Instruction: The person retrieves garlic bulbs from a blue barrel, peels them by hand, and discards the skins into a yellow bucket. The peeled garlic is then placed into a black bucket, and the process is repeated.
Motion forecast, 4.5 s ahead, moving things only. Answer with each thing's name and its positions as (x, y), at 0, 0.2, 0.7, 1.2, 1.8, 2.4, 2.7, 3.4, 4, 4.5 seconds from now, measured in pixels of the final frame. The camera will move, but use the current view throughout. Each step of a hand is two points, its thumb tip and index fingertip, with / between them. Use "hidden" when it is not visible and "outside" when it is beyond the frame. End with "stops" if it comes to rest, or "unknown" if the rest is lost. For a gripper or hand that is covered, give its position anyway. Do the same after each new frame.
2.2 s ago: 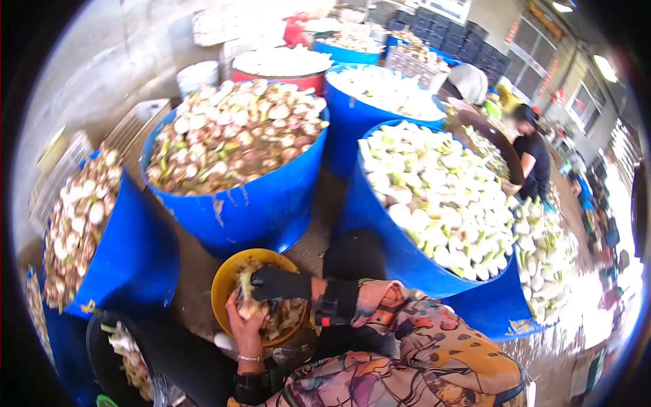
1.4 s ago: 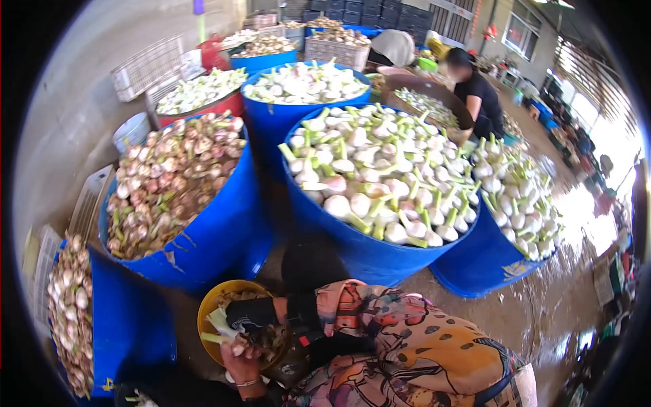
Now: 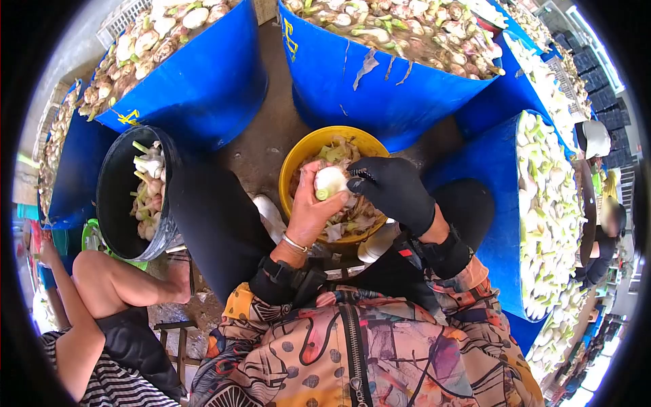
garlic bulb with green stem: (331, 182) (333, 186) (342, 199) (327, 185) (307, 181) (311, 189) (300, 185) (502, 133) hidden hidden
left hand: (347, 191)/(327, 162) (345, 200)/(328, 167) (344, 212)/(342, 175) (315, 176)/(330, 166) (287, 169)/(306, 161) (293, 174)/(315, 173) (286, 173)/(308, 173) (336, 182)/(348, 184) (338, 175)/(344, 174) (338, 156)/(342, 156)
right hand: (356, 184)/(358, 173) (361, 191)/(360, 180) (365, 177)/(361, 165) (339, 222)/(334, 212) (405, 152)/(407, 146) (336, 214)/(330, 203) (370, 196)/(360, 177) (505, 144)/(489, 116) outside outside

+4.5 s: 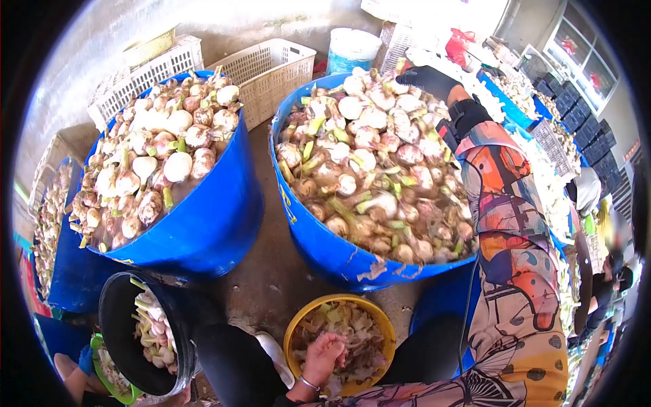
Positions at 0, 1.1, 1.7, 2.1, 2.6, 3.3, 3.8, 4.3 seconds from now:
garlic bulb with green stem: hidden hidden (422, 192) (411, 310) (332, 381) (334, 389) (343, 393) (347, 389)
left hand: (341, 343)/(344, 340) (343, 333)/(347, 329) (353, 348)/(356, 344) (352, 370)/(342, 350) (339, 394)/(324, 366) (339, 395)/(324, 385) (325, 398)/(346, 377) (339, 382)/(352, 375)
right hand: (397, 81)/(405, 78) (365, 106)/(361, 94) (418, 201)/(419, 178) (419, 311)/(418, 269) (367, 377)/(359, 364) (358, 389)/(350, 380) (379, 387)/(370, 370) (355, 378)/(349, 369)

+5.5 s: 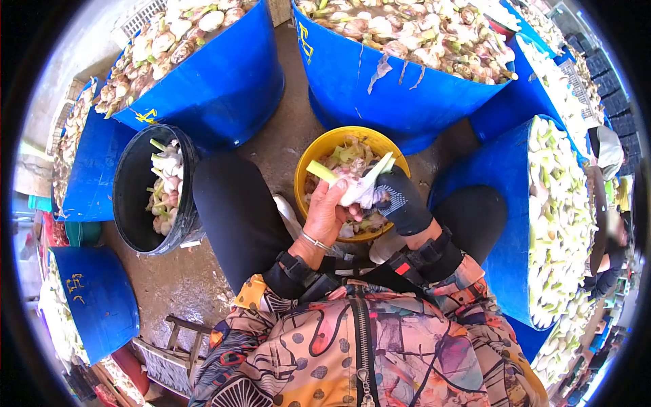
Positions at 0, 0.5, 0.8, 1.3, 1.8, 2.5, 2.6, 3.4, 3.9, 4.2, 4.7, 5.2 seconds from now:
garlic bulb with green stem: (349, 190) (339, 184) (338, 190) (352, 202) (328, 202) (343, 198) (353, 199) hidden hidden hidden hidden hidden
garlic bulb with green stem: hidden hidden hidden hidden hidden hidden hidden (429, 59) (399, 111) (347, 185) (347, 187) (353, 191)
left hand: (344, 184)/(349, 173) (352, 200)/(335, 161) (353, 203)/(337, 163) (351, 213)/(354, 179) (317, 180)/(336, 180) (319, 174)/(343, 171) (326, 176)/(354, 171) (369, 204)/(371, 197) (364, 192)/(352, 163) (361, 201)/(347, 169) (361, 202)/(334, 165) (330, 192)/(363, 179)
right hand: (369, 195)/(368, 180) (366, 185)/(366, 171) (361, 189)/(364, 180) (366, 183)/(367, 176) (377, 198)/(368, 194) (340, 213)/(346, 174) (355, 207)/(352, 174) (434, 43)/(442, 48) (411, 92)/(413, 87) (367, 165)/(362, 162) (371, 190)/(360, 184) (382, 184)/(371, 175)

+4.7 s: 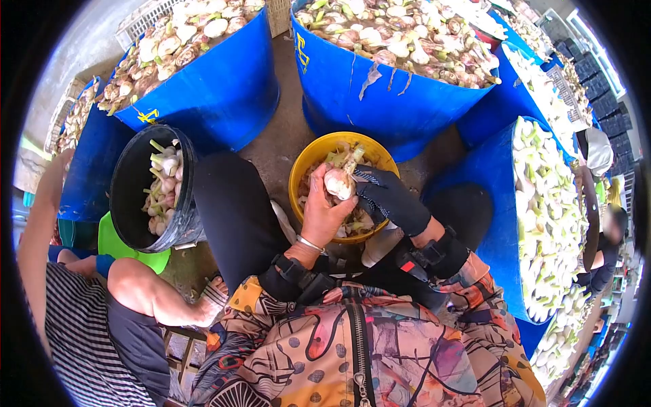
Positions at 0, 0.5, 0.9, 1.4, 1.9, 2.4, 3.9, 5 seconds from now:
left hand: (354, 198)/(328, 163) (325, 185)/(355, 175) (322, 180)/(351, 181) (328, 177)/(358, 188) (346, 195)/(350, 169) (345, 204)/(341, 168) (319, 185)/(346, 180) (349, 204)/(337, 169)
right hand: (362, 185)/(353, 181) (373, 179)/(363, 172) (360, 178)/(351, 170) (363, 174)/(356, 166) (385, 155)/(379, 157) (366, 188)/(362, 176) (377, 195)/(363, 187) (363, 190)/(362, 182)

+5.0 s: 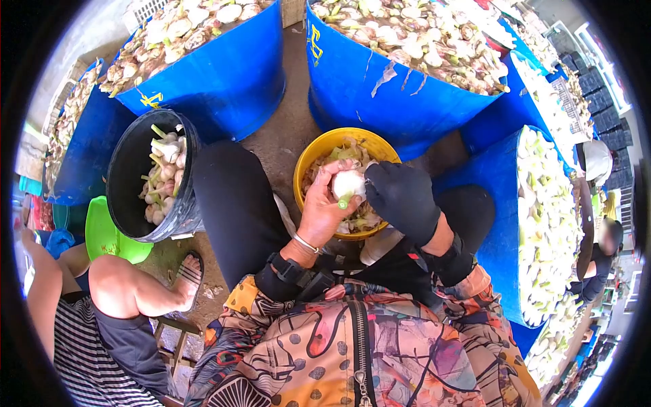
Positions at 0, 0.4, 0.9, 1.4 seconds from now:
garlic bulb with green stem: (348, 186) (359, 191) (340, 182) (365, 186)
left hand: (360, 200)/(351, 165) (358, 207)/(359, 166) (325, 190)/(338, 163) (371, 205)/(363, 168)
right hand: (375, 187)/(375, 179) (382, 157)/(384, 151) (366, 192)/(366, 189) (376, 182)/(369, 163)

